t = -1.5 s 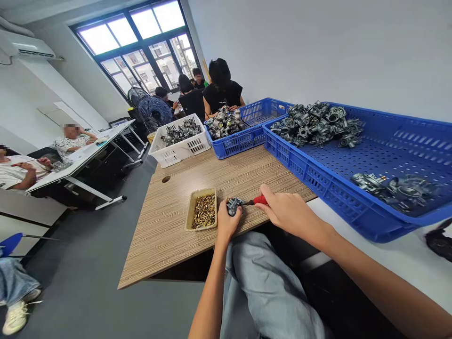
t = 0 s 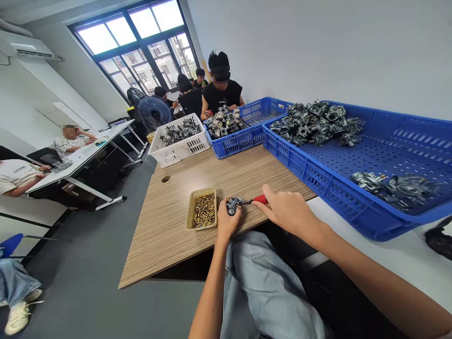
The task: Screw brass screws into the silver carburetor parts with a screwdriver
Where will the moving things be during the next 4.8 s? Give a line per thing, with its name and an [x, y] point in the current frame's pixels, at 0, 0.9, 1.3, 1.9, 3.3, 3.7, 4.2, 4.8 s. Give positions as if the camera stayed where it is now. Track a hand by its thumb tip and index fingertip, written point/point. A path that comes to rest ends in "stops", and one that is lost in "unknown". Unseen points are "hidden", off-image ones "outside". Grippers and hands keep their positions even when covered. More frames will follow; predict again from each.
right hand: [255, 202]/[267, 197] [262, 205]/[262, 203] [260, 203]/[265, 199] [254, 202]/[273, 208] [256, 203]/[266, 200] [258, 209]/[257, 203] [260, 208]/[259, 206] [255, 201]/[264, 197]

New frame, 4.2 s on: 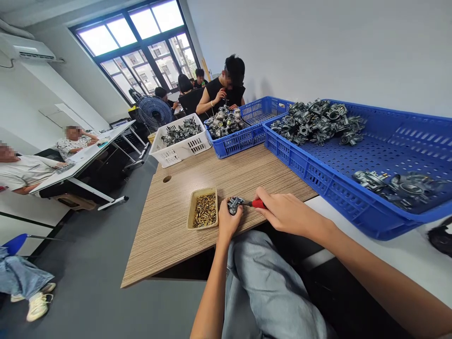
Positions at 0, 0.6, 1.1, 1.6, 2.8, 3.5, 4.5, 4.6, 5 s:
right hand: [261, 208]/[260, 205] [256, 201]/[265, 196] [266, 208]/[259, 206] [260, 203]/[262, 198] [263, 204]/[262, 202] [257, 200]/[267, 194] [262, 202]/[264, 196] [261, 201]/[264, 194] [257, 201]/[269, 198]

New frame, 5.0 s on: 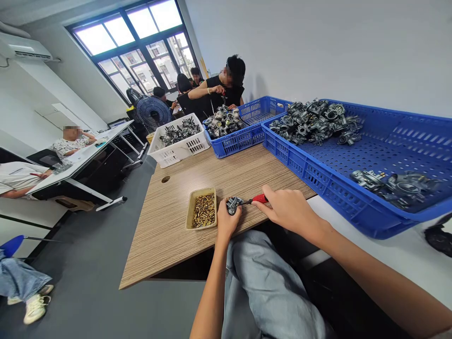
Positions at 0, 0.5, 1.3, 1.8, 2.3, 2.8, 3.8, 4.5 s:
right hand: [256, 201]/[268, 198] [261, 205]/[258, 199] [257, 202]/[266, 196] [262, 209]/[258, 204] [259, 205]/[260, 200] [256, 202]/[264, 196] [262, 206]/[261, 201] [260, 206]/[262, 200]

